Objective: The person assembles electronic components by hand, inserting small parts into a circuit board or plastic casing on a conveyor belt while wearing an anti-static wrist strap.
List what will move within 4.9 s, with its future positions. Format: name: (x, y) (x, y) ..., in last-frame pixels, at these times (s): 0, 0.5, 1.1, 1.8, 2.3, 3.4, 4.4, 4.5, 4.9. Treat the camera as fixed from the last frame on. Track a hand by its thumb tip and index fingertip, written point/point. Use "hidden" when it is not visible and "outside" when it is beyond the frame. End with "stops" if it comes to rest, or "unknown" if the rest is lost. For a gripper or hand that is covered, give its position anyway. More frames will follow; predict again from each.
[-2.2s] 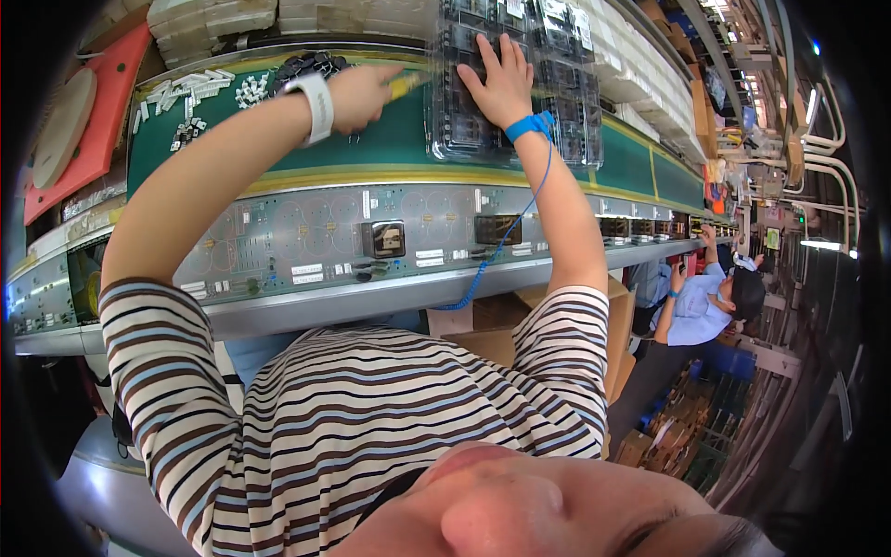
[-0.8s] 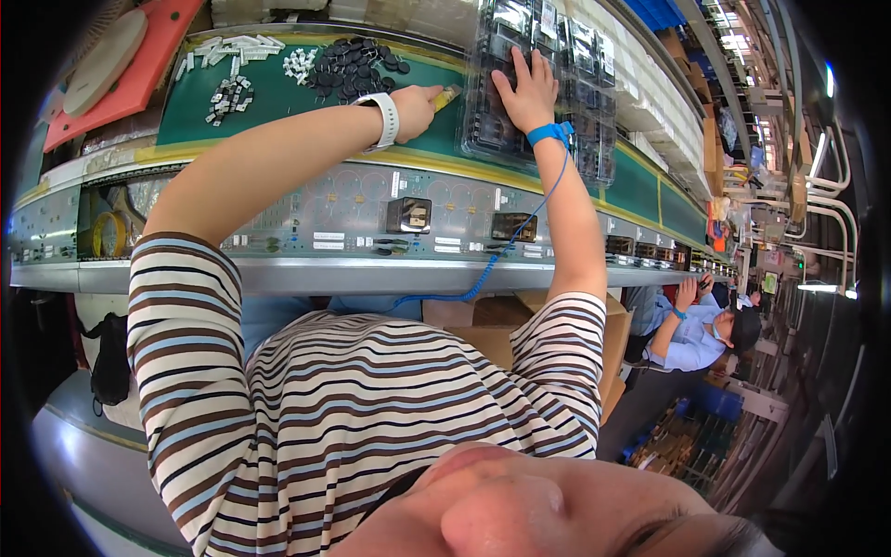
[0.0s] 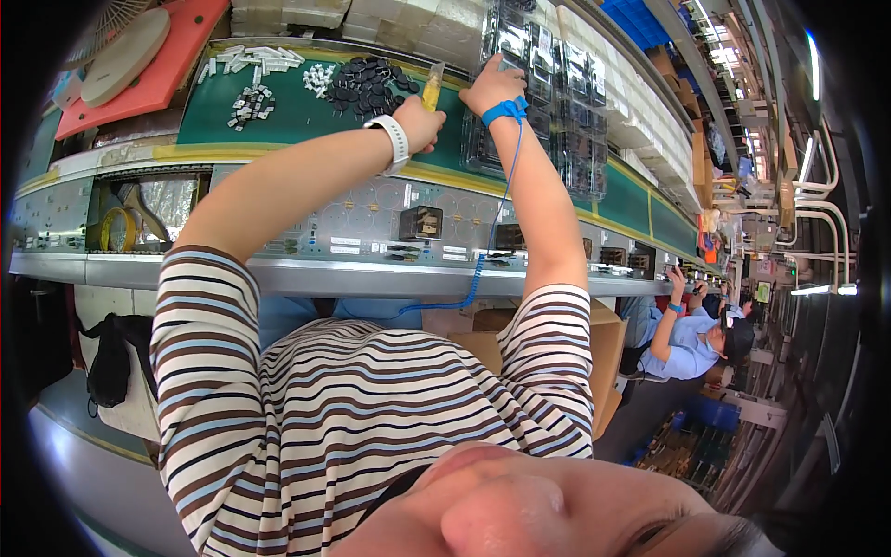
yellow utility knife: (432, 92) (449, 88) (443, 82) (349, 97) (341, 164) (401, 134) stops
clear plastic tray lid: (543, 97) (547, 95) (557, 93) (581, 124) stops
grey circuit board: hidden hidden hidden hidden (54, 245) (108, 208) (175, 206) stops
small white connector: hidden hidden hidden hidden hidden (316, 66) (326, 185) (329, 190) (327, 200)
left hand: (443, 115)/(433, 115) (467, 106)/(464, 111) (456, 101)/(451, 102) (357, 108)/(359, 108) (334, 186)/(347, 172) (136, 205)/(116, 185) (235, 111)/(239, 101) (231, 115)/(234, 107) (215, 114)/(223, 106)
right hand: (466, 92)/(501, 55) (468, 87)/(504, 50) (529, 73)/(532, 41) (603, 111)/(602, 101) (394, 165)/(394, 134) (323, 83)/(319, 79) (333, 193)/(328, 186) (332, 197)/(332, 192) (328, 197)/(333, 193)

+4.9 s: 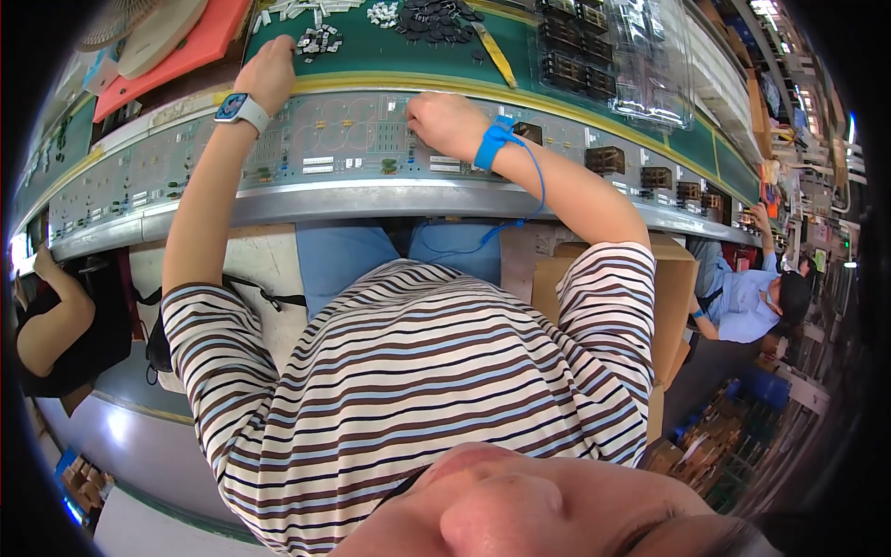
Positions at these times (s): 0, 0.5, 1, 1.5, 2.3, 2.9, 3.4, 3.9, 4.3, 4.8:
black disc component: hidden hidden (466, 48) (454, 82) (379, 152) (376, 167) hidden hidden hidden hidden
black disc component: hidden hidden hidden hidden hidden hidden hidden (454, 37) (463, 35) (391, 157)
long white connector: hidden hidden hidden hidden (336, 31) (378, 95) (394, 102) stops
left hand: (280, 57)/(287, 50) (404, 136)/(405, 129) (403, 137)/(407, 132) (298, 20)/(299, 15) (330, 39)/(335, 18) (378, 84)/(375, 80) (389, 95)/(384, 90) (393, 99)/(385, 92) (234, 122)/(215, 105) (218, 140)/(193, 125)
right hand: (412, 124)/(415, 121) (472, 62)/(466, 58) (473, 61)/(467, 57) (454, 87)/(448, 82) (386, 156)/(380, 152) (383, 165)/(377, 162) (456, 42)/(448, 33) (454, 46)/(450, 32) (452, 39)/(460, 32) (392, 159)/(384, 152)

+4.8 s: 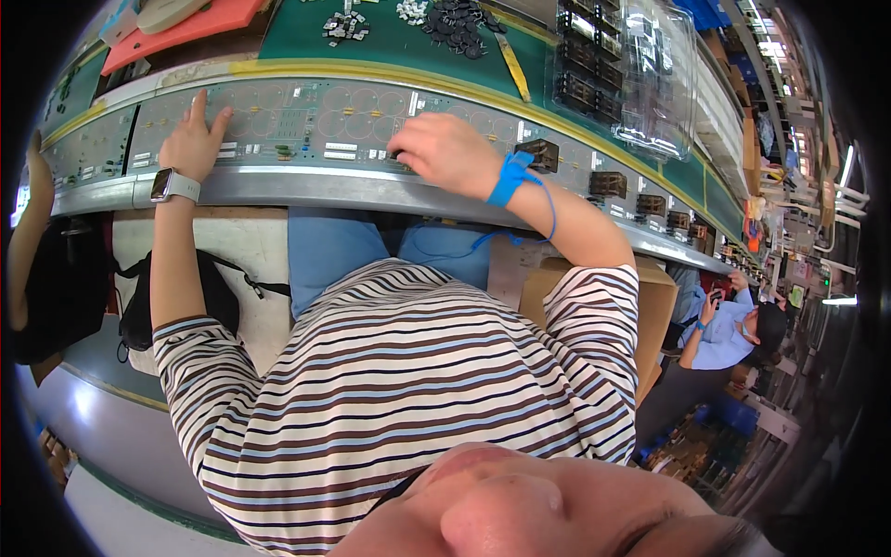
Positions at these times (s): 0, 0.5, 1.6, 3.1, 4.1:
grey circuit board: (370, 123) (373, 124) (362, 122) (416, 132) (450, 139)
grey circuit board: (260, 121) (261, 124) (256, 119) (298, 123) (335, 124)
grey circuit board: hidden hidden hidden (196, 125) (224, 124)
dark cube relay: hidden hidden (574, 87) (467, 142) (507, 144)
left hand: (227, 110)/(203, 91) (232, 112)/(207, 90) (234, 118)/(209, 89) (276, 127)/(250, 88) (354, 42)/(354, 33)
right hand: (405, 154)/(398, 146) (406, 161)/(400, 156) (580, 95)/(573, 71) (471, 154)/(456, 139) (385, 70)/(382, 69)

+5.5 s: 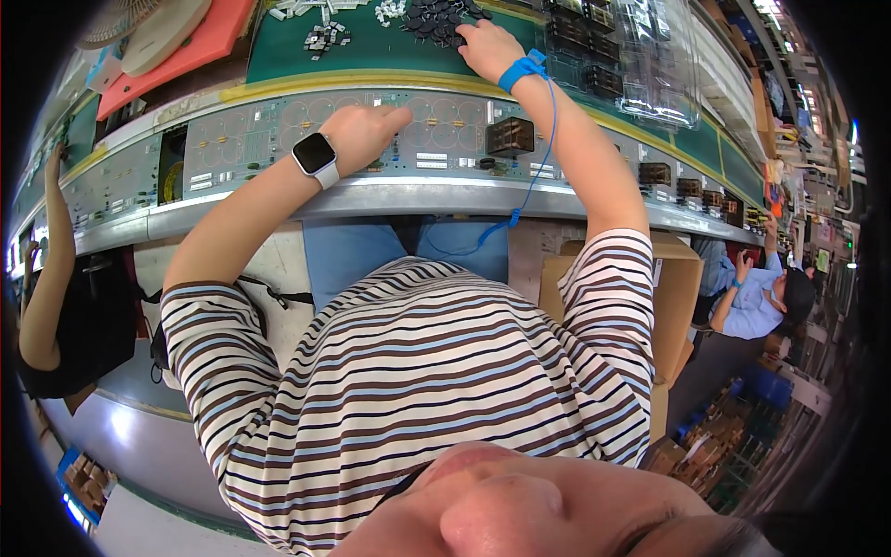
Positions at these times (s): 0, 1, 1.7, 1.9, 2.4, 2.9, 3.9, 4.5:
black disc component: (461, 38) (406, 98) (363, 147) (365, 147) (366, 159) (366, 159) hidden hidden
black disc component: hidden hidden hidden hidden hidden (461, 42) (388, 164) (389, 159)
long white connector: hidden hidden hidden (344, 43) (372, 103) (388, 103) (423, 103) (423, 103)
left hand: (392, 131)/(399, 123) (325, 11)/(310, 3) (326, 7)/(324, 3) (341, 34)/(350, 25) (370, 92)/(367, 86) (374, 92)/(374, 90) (319, 89)/(306, 68) (281, 144)/(263, 116)
right hand: (465, 46)/(461, 33) (404, 106)/(397, 97) (366, 154)/(360, 147) (366, 152)/(361, 146) (376, 144)/(370, 140) (461, 48)/(468, 38) (414, 163)/(406, 160) (412, 155)/(408, 154)

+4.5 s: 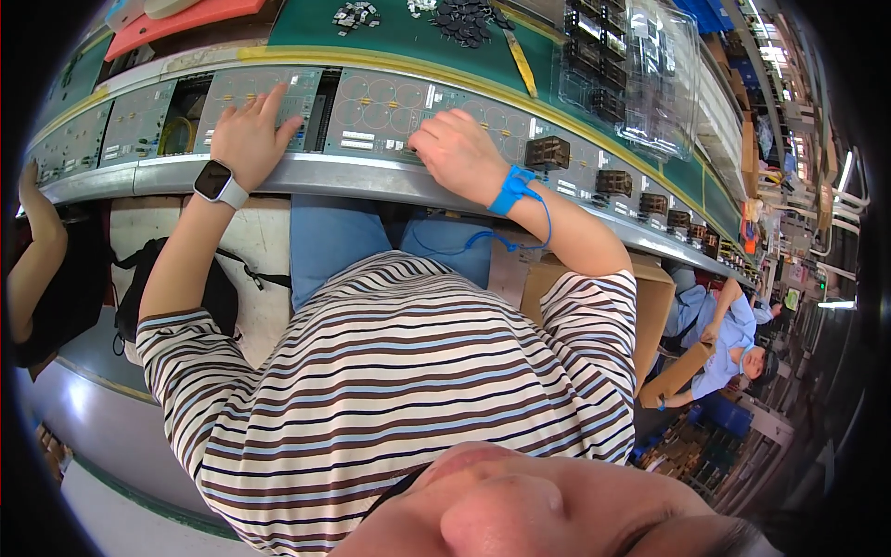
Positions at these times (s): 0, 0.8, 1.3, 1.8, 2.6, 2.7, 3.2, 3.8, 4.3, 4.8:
grey circuit board: (381, 116) (381, 116) (401, 119) (410, 122) stops
grey circuit board: (259, 111) (279, 106) (291, 106) (300, 110) stops
dark cube relay: hidden (618, 107) (596, 98) (534, 86) (459, 131) (461, 131) (487, 128) stops
black disc component: (412, 148) (438, 145) (438, 145) (438, 145) hidden hidden hidden hidden hidden hidden
left hand: (292, 116)/(278, 83) (318, 132)/(313, 89) (330, 145)/(326, 96) (393, 21)/(390, 13) (387, 25)/(396, 18) (373, 44)/(381, 38) (348, 100)/(373, 79) (365, 15)/(367, 11) (380, 4)/outside (348, 93)/(353, 82)
right hand: (425, 149)/(421, 148) (454, 129)/(443, 114) (606, 102)/(599, 85) (530, 99)/(531, 61) (463, 138)/(461, 121) (462, 139)/(462, 120) (436, 35)/(430, 27) (445, 38)/(453, 22) (448, 36)/(461, 31) (458, 36)/(460, 31)

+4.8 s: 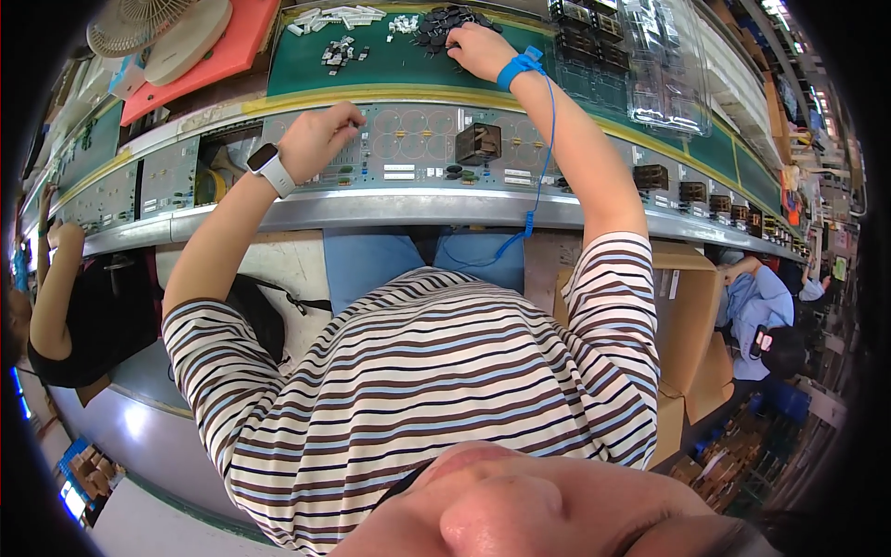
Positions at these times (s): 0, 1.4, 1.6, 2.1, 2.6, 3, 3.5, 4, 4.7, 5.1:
black disc component: (451, 47) (344, 152) (338, 163) (334, 169) (326, 169) (336, 168) (336, 166) (355, 167) (392, 168) (399, 167)
long white connector: hidden hidden hidden (351, 68) (353, 117) (362, 113) hidden hidden (417, 116) hidden
left hand: (350, 130)/(354, 118) (332, 19)/(340, 9) (336, 19)/(346, 2) (348, 73)/(355, 64) (349, 109)/(349, 106) (352, 105)/(352, 102) (354, 103)/(353, 98) (355, 105)/(354, 100) (409, 106)/(408, 102) (410, 109)/(413, 102)
right hand: (449, 51)/(451, 45) (347, 159)/(340, 153) (343, 164)/(337, 162) (341, 170)/(337, 167) (343, 174)/(338, 171) (343, 169)/(336, 169) (344, 164)/(335, 165) (371, 167)/(349, 154) (409, 171)/(395, 168) (413, 170)/(408, 168)

